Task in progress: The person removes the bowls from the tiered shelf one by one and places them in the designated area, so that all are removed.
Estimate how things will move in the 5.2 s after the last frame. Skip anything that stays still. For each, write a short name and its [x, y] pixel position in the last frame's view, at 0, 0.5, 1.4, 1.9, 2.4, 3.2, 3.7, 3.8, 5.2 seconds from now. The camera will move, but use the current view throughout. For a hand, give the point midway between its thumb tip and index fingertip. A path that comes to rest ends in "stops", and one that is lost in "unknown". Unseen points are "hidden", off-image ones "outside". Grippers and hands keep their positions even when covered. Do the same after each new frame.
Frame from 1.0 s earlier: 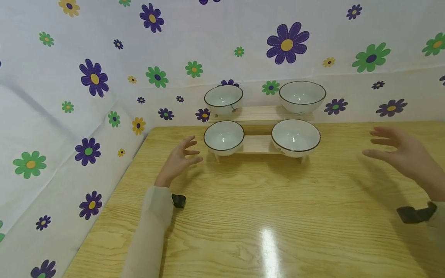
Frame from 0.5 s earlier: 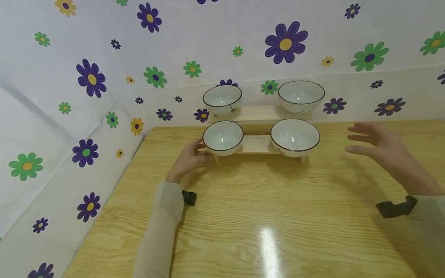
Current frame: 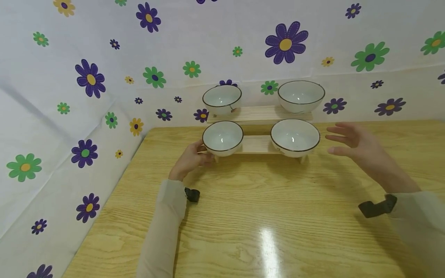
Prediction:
white bowl with brown rim: [296, 137] [296, 137] [295, 137] [295, 137] [295, 137] [301, 149] [302, 160] [302, 162] [253, 181]
right hand: [328, 134] [316, 134] [301, 137] [299, 135] [299, 136] [306, 148] [307, 160] [307, 162] [258, 178]

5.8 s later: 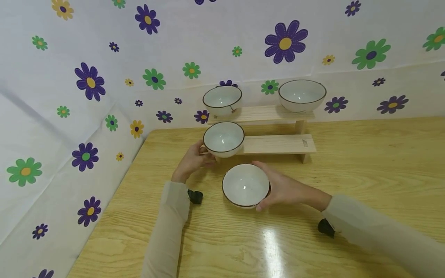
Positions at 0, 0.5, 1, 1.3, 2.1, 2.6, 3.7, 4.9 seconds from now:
white bowl with brown rim: [246, 186] [237, 184] stops
white bowl with brown rim: [224, 139] [224, 139] [224, 139] [224, 139] [224, 139] [223, 140] [223, 139] [241, 137]
right hand: [254, 181] [247, 181] [258, 150] [260, 140] [243, 136] [236, 136] [229, 137] [247, 134]

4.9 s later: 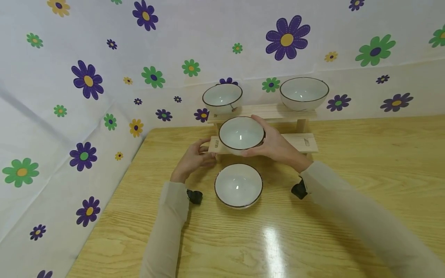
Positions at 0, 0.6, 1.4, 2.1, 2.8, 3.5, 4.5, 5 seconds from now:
white bowl with brown rim: [241, 136] [258, 138] [275, 150] [288, 170] [289, 184] [282, 186] [275, 186] [275, 186]
right hand: [248, 133] [263, 135] [281, 149] [293, 168] [296, 180] [288, 184] [312, 142] [327, 120]

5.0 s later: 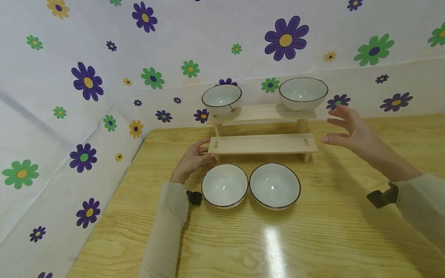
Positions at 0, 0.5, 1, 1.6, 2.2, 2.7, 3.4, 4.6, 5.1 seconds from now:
large white bowl with brown rim: [303, 93] [303, 93] [303, 93] [303, 93] [303, 93] [303, 94] [303, 94] [316, 97] [325, 101]
right hand: [326, 120] [325, 110] [326, 104] [324, 99] [317, 92] [311, 92] [308, 91] [319, 94] [329, 100]

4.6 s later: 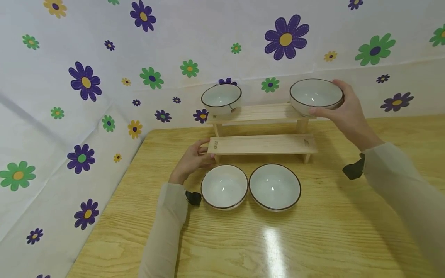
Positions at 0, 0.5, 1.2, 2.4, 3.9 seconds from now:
large white bowl with brown rim: [316, 97] [325, 101] [331, 112] [339, 137] [339, 172]
right hand: [320, 94] [330, 100] [337, 111] [344, 137] [345, 170]

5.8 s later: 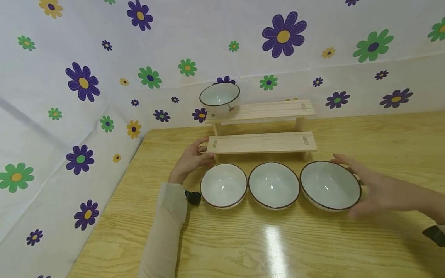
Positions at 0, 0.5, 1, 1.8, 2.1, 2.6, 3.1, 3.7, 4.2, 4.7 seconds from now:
right hand: [336, 180] [342, 142] [329, 124] [298, 102] [289, 92] [275, 81] [262, 84] [248, 89] [239, 91] [232, 91]

